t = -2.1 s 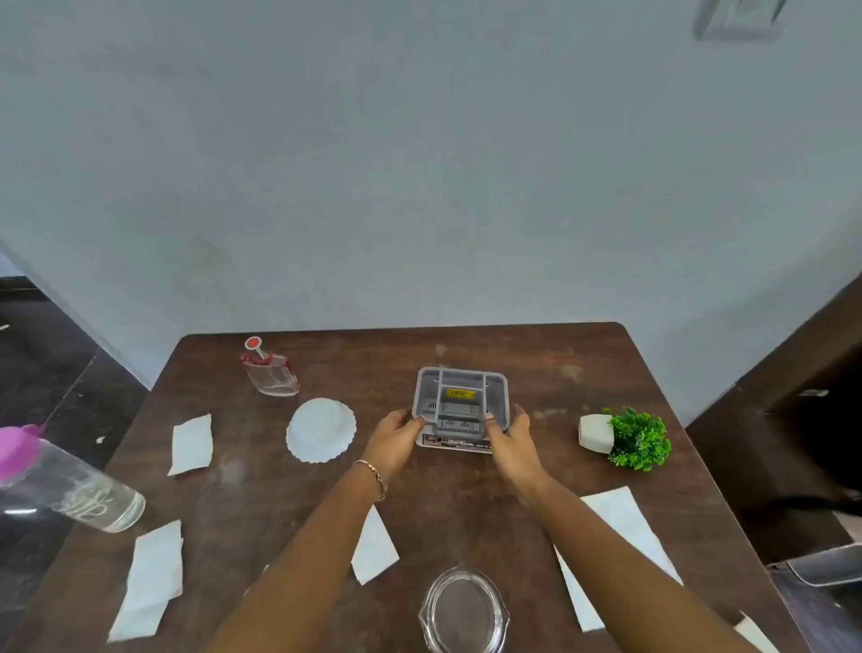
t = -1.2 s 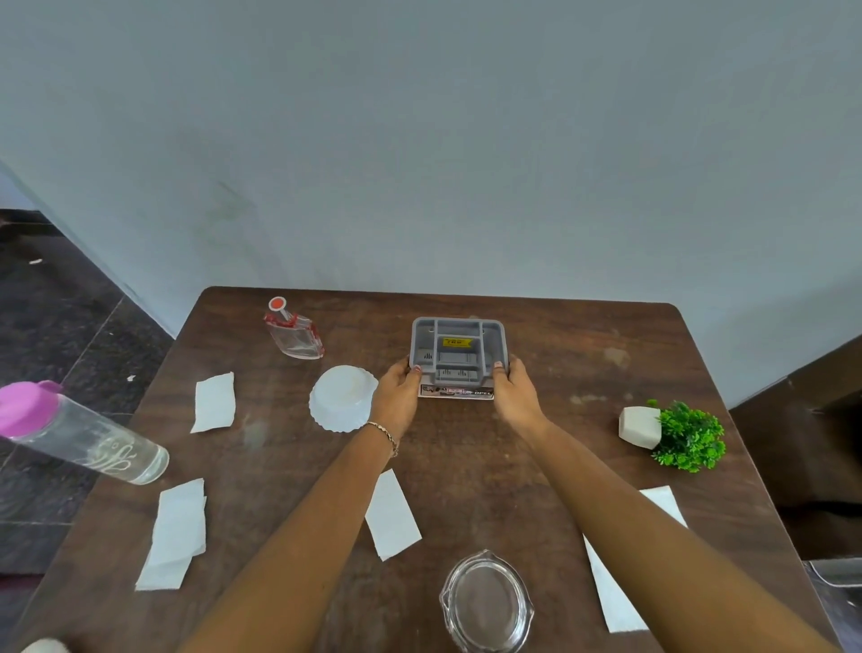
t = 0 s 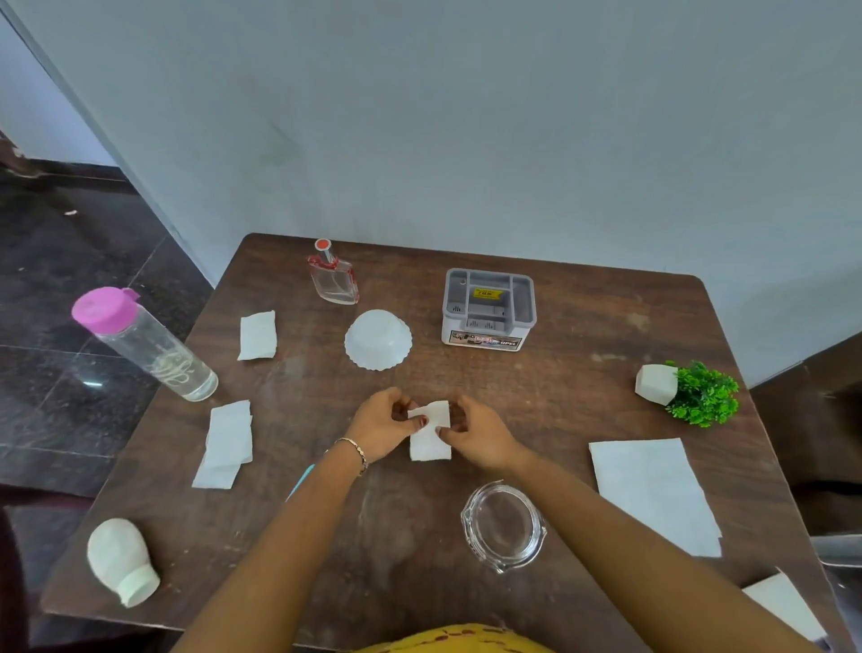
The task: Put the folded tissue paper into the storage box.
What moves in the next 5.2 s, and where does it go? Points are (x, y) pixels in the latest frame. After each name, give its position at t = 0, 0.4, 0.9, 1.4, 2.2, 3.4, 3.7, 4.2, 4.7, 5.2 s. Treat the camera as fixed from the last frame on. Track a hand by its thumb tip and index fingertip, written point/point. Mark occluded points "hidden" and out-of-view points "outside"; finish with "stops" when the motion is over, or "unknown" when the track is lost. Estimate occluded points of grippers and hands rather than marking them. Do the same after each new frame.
small folded white tissue: (430, 431) (470, 346) (487, 297) (482, 307) (485, 318) (486, 328) stops
layered folded white tissue: (225, 444) (225, 444) (225, 444) (225, 444) (225, 444) (225, 444) (225, 444) (236, 424) (213, 412) (256, 387)
left hand: (427, 420)/(414, 414) (462, 348)/(454, 322) (461, 309)/(467, 285) (473, 303)/(467, 300) (478, 310)/(474, 308) (309, 403)/(274, 392) (260, 439)/(219, 441) (269, 435)/(255, 439) (256, 414)/(246, 422) (292, 395)/(279, 383)
right hand: (437, 429)/(442, 403) (477, 352)/(473, 335) (497, 305)/(495, 297) (488, 313)/(486, 298) (495, 314)/(496, 309) (372, 397)/(379, 385) (311, 427)/(312, 405) (294, 404)/(297, 387) (292, 402)/(300, 397) (332, 386)/(335, 374)

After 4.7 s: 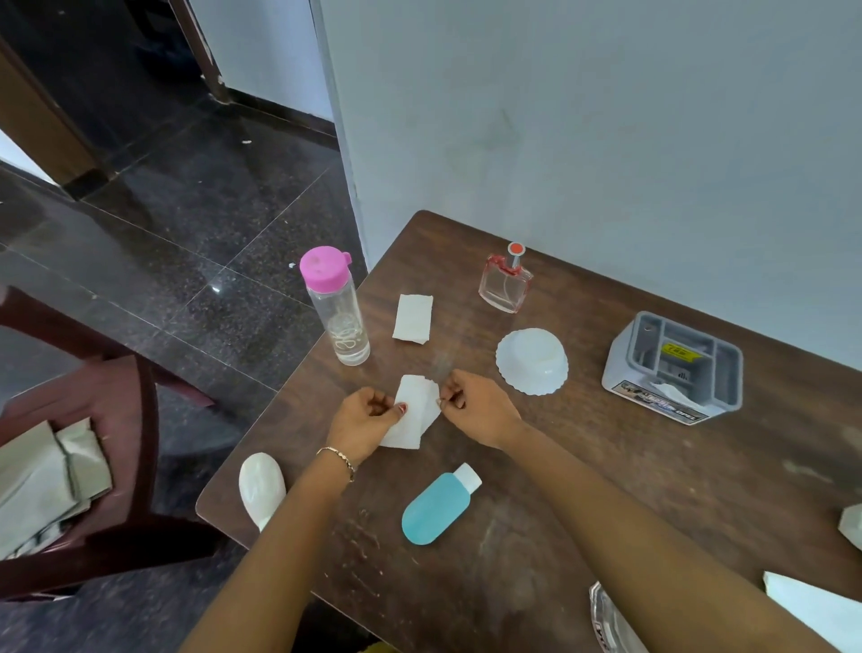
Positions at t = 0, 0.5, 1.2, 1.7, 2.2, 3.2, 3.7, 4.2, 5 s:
layered folded white tissue: (412, 411) (468, 405) (595, 424) (624, 423) (700, 394) (707, 363) (694, 376) (689, 386) (675, 396)
left hand: (406, 402)/(393, 405) (451, 398)/(439, 380) (545, 394)/(546, 403) (594, 408)/(575, 390) (668, 379)/(645, 371) (676, 379)/(673, 365) (675, 376)/(669, 361) (675, 368)/(674, 355) (662, 397)/(658, 377)
right hand: (440, 400)/(446, 396) (488, 400)/(490, 387) (584, 407)/(582, 403) (634, 391)/(610, 406) (675, 399)/(668, 383) (706, 370)/(709, 347) (695, 377)/(699, 365) (696, 387)/(689, 376) (678, 414)/(675, 386)

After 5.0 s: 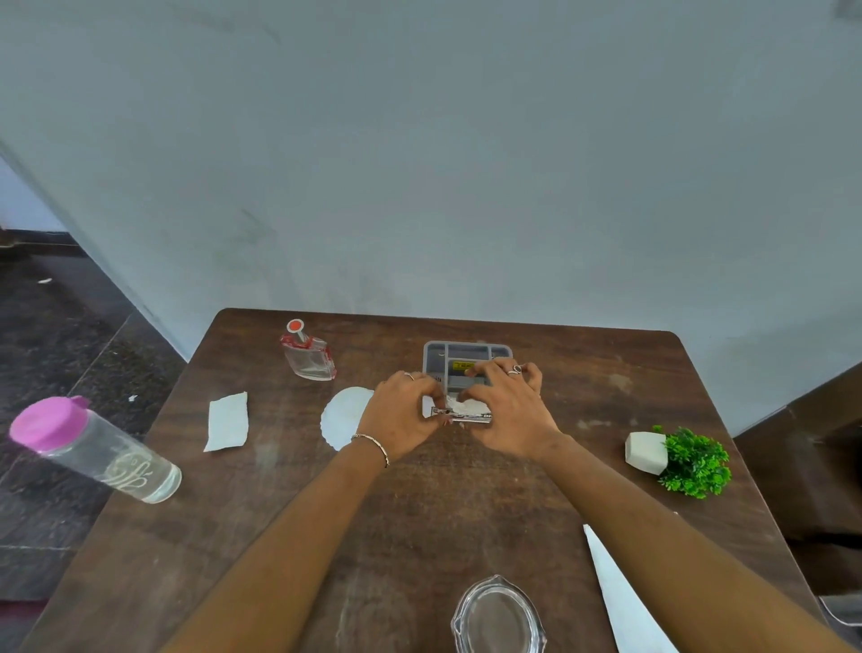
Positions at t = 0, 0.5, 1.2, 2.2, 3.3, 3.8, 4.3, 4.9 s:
small folded white tissue: (228, 421) (228, 421) (228, 421) (394, 378) (467, 375) (467, 382) stops
left hand: (448, 414)/(442, 398) (285, 419)/(272, 412) (215, 446)/(223, 434) (390, 380)/(379, 363) (451, 360)/(450, 352) (450, 366)/(450, 361) (462, 364)/(459, 358) (456, 371)/(454, 364)
right hand: (468, 423)/(462, 399) (340, 417)/(335, 394) (285, 443)/(276, 431) (400, 384)/(401, 375) (483, 371)/(488, 365) (479, 385)/(482, 373) (484, 383)/(489, 374) (482, 390)/(483, 381)

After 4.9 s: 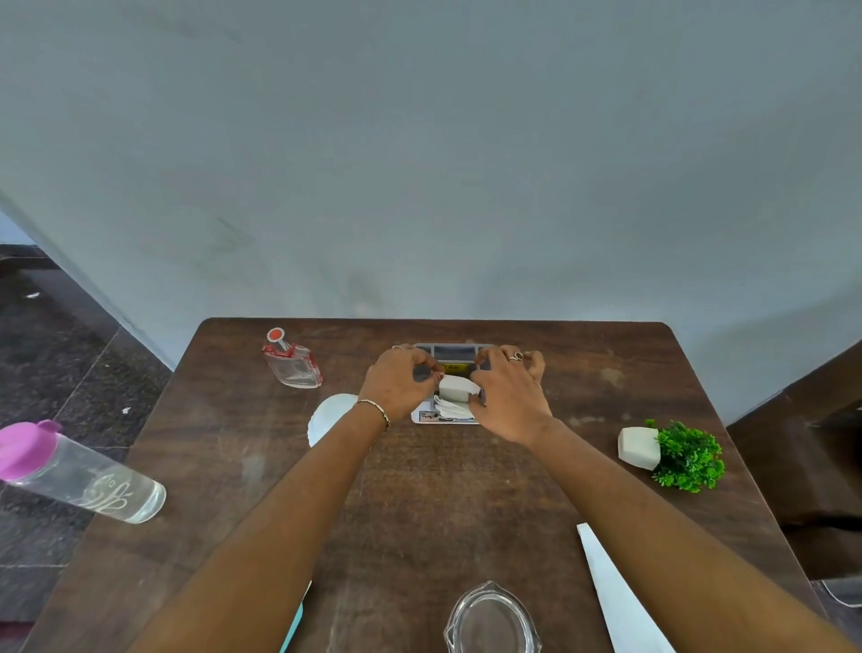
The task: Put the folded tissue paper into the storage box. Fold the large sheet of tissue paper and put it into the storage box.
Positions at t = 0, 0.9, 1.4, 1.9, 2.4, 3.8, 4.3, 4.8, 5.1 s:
large white tissue sheet: (620, 600) (620, 600) (620, 600) (620, 600) (620, 600) (660, 592) (650, 583) (628, 597) (638, 600)
left hand: (441, 374)/(439, 367) (443, 400)/(439, 385) (446, 400)/(439, 387) (450, 417)/(445, 383) (550, 495)/(552, 473) (615, 586)/(598, 550) (612, 581)/(582, 551) (613, 555)/(567, 548) (621, 573)/(581, 554)
right hand: (469, 393)/(470, 383) (454, 410)/(459, 403) (460, 419)/(467, 387) (471, 428)/(474, 385) (579, 528)/(588, 485) (698, 585)/(696, 548) (686, 580)/(677, 556) (641, 611)/(646, 581) (639, 617)/(652, 592)

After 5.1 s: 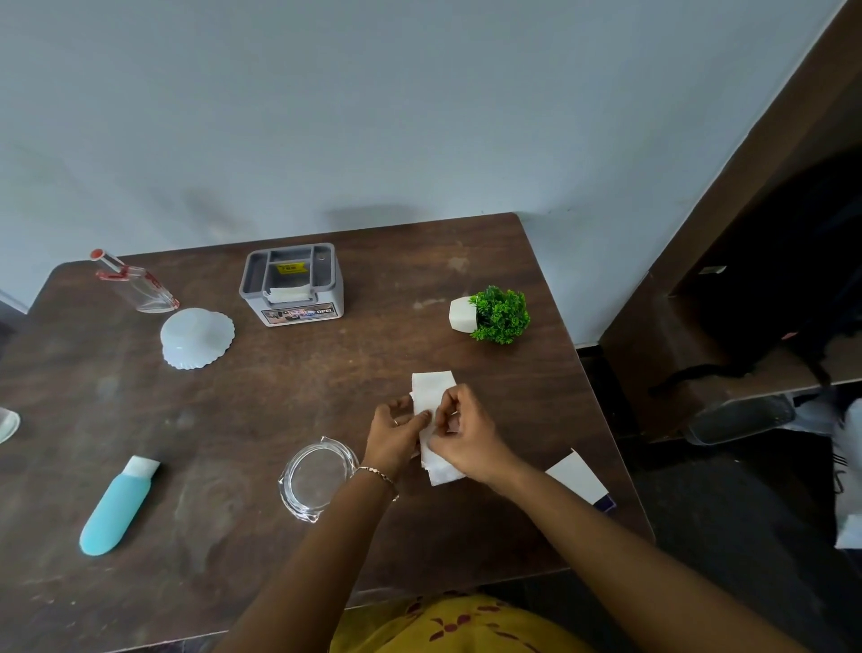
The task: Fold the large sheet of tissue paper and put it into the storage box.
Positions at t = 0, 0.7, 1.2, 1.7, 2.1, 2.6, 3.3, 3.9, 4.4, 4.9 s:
large white tissue sheet: (435, 424) (432, 393) (363, 392) (305, 327) (242, 271) (196, 218) (220, 226) (225, 216) (232, 225) (241, 236)
left hand: (433, 411)/(414, 408) (415, 369)/(413, 379) (347, 352)/(342, 341) (297, 334)/(302, 324) (261, 296)/(268, 291) (254, 262)/(242, 257) (266, 259)/(265, 248) (266, 247)/(263, 242) (263, 249)/(261, 243) (271, 274)/(269, 246)
right hand: (430, 433)/(441, 413) (443, 389)/(436, 379) (384, 391)/(386, 384) (346, 328)/(340, 333) (271, 272)/(292, 265) (248, 248)/(260, 231) (271, 252)/(276, 225) (293, 264)/(296, 250) (294, 274)/(310, 252) (295, 266)/(311, 243)

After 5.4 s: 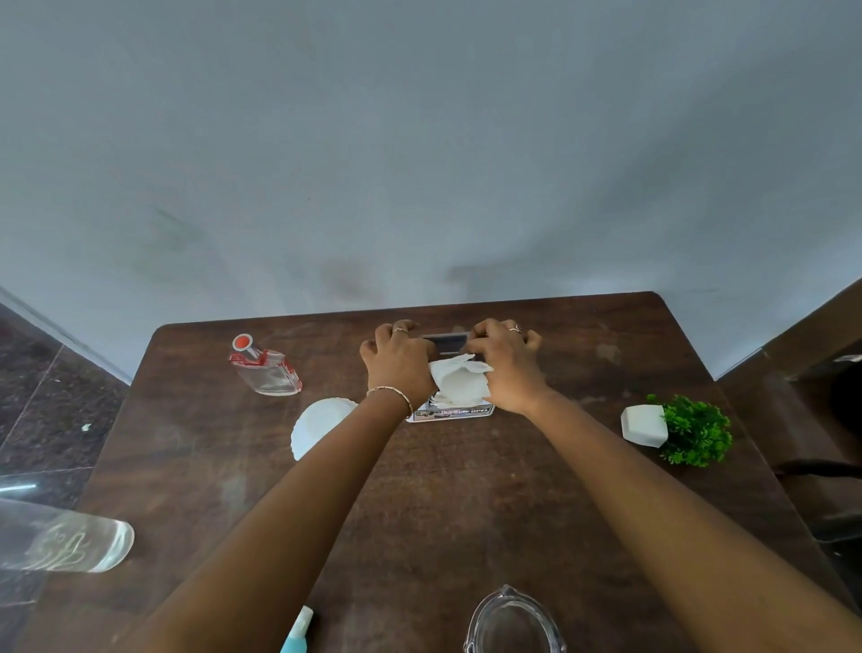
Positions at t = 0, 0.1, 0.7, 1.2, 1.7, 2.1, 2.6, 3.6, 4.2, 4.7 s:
grey compartment storage box: (451, 377) (451, 377) (451, 377) (451, 377) (451, 377) (451, 377) (451, 377) (451, 377) (433, 363) (408, 318)
small folded white tissue: (454, 397) (454, 397) (454, 397) (454, 397) (454, 397) (454, 397) (454, 397) (454, 397) (434, 380) (410, 332)
large white tissue sheet: (461, 378) (460, 377) (461, 350) (458, 345) (454, 341) (454, 347) (453, 351) (452, 356) (434, 341) (410, 299)
left hand: (433, 368)/(440, 357) (440, 374)/(442, 361) (453, 345)/(443, 334) (443, 338)/(432, 337) (437, 341)/(429, 342) (440, 360)/(429, 344) (440, 360)/(428, 345) (414, 370)/(384, 353) (401, 366)/(393, 370) (370, 321)/(371, 320)
right hand: (482, 377)/(460, 351) (483, 382)/(464, 354) (459, 368)/(471, 344) (464, 360)/(475, 328) (463, 344)/(472, 325) (468, 352)/(475, 339) (465, 368)/(472, 352) (491, 373)/(501, 351) (476, 368)/(462, 372) (446, 322)/(434, 328)

